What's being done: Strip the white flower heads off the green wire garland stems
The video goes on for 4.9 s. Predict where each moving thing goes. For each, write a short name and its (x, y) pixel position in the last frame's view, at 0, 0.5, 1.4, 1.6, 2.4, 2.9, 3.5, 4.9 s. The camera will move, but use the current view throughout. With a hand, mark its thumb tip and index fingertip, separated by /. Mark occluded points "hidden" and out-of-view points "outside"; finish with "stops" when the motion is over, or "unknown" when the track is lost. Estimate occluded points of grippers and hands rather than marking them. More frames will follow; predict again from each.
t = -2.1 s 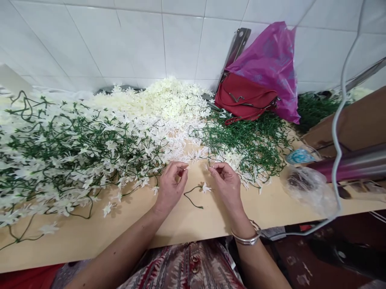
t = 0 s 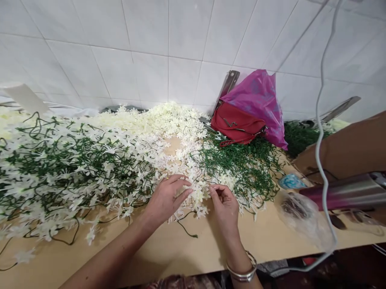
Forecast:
handful of white flower heads: (194, 188) (184, 178) stops
white flower head: hidden (176, 181) (187, 198) (186, 199) (187, 200) (187, 198) stops
left hand: (188, 186)/(192, 185) (181, 184)/(182, 173) (184, 194)/(184, 197) (184, 193)/(183, 198) (185, 195)/(181, 197) (187, 197)/(184, 198) (190, 202)/(191, 196) (188, 199)/(189, 202)
right hand: (211, 187)/(212, 188) (211, 189)/(211, 189) (192, 195)/(193, 194) (188, 198)/(189, 198) (187, 201)/(188, 202) (188, 198)/(190, 200) (193, 199)/(192, 202) (193, 201)/(192, 202)

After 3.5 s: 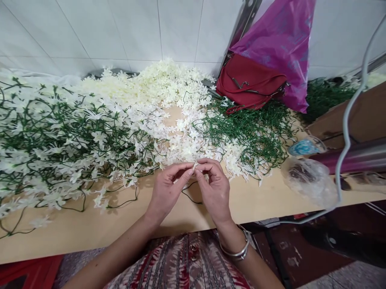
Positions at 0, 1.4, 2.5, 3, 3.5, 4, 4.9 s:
green wire stem with a white blossom: (189, 192) (189, 192) (189, 192) (189, 192) (192, 198) (184, 176) (183, 181)
white flower head: (195, 166) (193, 168) (196, 170) (200, 173) (222, 171) (200, 178) (190, 180)
left hand: (194, 171)/(194, 166) (192, 169)/(193, 171) (192, 173)/(195, 171) (186, 177)/(187, 170) (199, 204)/(200, 205) (181, 176)/(183, 177) (185, 179)/(185, 183)
right hand: (197, 169)/(195, 171) (196, 170)/(196, 171) (196, 171)/(201, 173) (201, 172)/(208, 174) (220, 172)/(224, 164) (200, 175)/(201, 177) (191, 177)/(192, 180)

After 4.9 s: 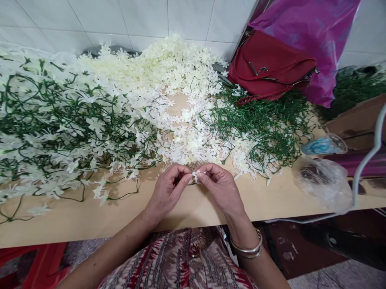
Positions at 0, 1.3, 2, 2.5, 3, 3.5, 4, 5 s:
green wire stem with a white blossom: (189, 178) (190, 187) (190, 189) (191, 186) (191, 189) hidden hidden hidden
left hand: (190, 175)/(189, 178) (191, 176)/(191, 180) (190, 173)/(190, 175) (193, 174)/(193, 179) (196, 178)/(197, 180) (118, 155)/(90, 131) (183, 177)/(192, 166) (186, 173)/(191, 167)
right hand: (196, 173)/(197, 176) (195, 173)/(198, 177) (204, 174)/(201, 166) (197, 173)/(200, 176) (196, 179)/(200, 168) (214, 169)/(211, 169) (190, 175)/(184, 172) (214, 165)/(213, 165)

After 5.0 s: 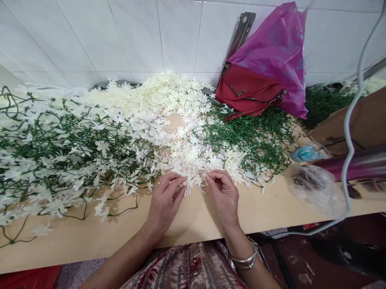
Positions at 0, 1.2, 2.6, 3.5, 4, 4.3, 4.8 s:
green wire stem: hidden hidden hidden (191, 152) (194, 181) (204, 187) (194, 180)
white flower head: hidden (197, 179) (210, 177) (212, 178) (201, 197) (209, 194) (204, 187)
left hand: (183, 186)/(187, 179) (193, 182)/(194, 179) (195, 135)/(201, 136) (197, 153)/(191, 150) (187, 186)/(193, 173) (199, 190)/(202, 170) (199, 186)/(202, 184)
right hand: (207, 176)/(207, 177) (201, 184)/(198, 183) (211, 177)/(210, 179) (213, 177)/(213, 179) (202, 197)/(205, 196) (210, 194)/(210, 192) (203, 189)/(208, 190)

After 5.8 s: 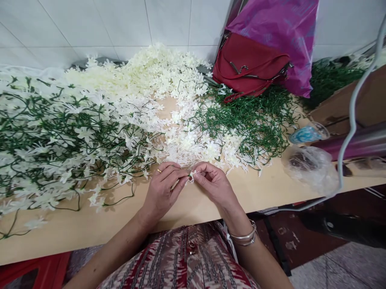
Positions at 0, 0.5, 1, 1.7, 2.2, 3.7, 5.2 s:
green wire stem: (188, 176) (185, 176) (184, 176) (184, 176) (183, 177) (181, 204) (181, 204)
white flower head: (193, 176) (189, 176) (188, 174) (188, 173) (188, 174) (198, 199) (198, 199)
left hand: (186, 177)/(189, 176) (185, 177)/(187, 178) (184, 176)/(186, 178) (184, 175)/(185, 179) (183, 175)/(185, 178) (184, 172)/(185, 170) (187, 163)/(183, 164)
right hand: (192, 174)/(195, 177) (188, 175)/(192, 177) (187, 174)/(190, 175) (187, 173)/(190, 174) (186, 173)/(188, 175) (207, 167)/(204, 165) (197, 159)/(201, 160)

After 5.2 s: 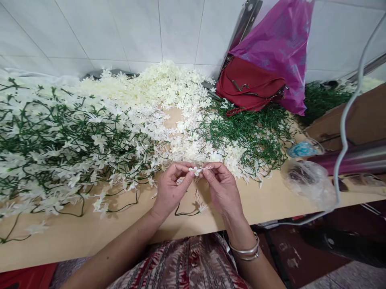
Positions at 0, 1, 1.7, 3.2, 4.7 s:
green wire stem: (185, 214) (185, 214) (185, 214) (185, 214) (191, 197)
white flower head: (196, 171) (194, 172) (205, 176) (205, 174) (201, 189)
left hand: (193, 172)/(189, 173) (192, 173)/(190, 176) (191, 171)/(190, 174) (188, 173)/(192, 170) (192, 188)/(192, 189)
right hand: (204, 169)/(207, 170) (197, 175)/(198, 177) (206, 175)/(209, 178) (207, 174)/(207, 176) (200, 188)/(200, 190)

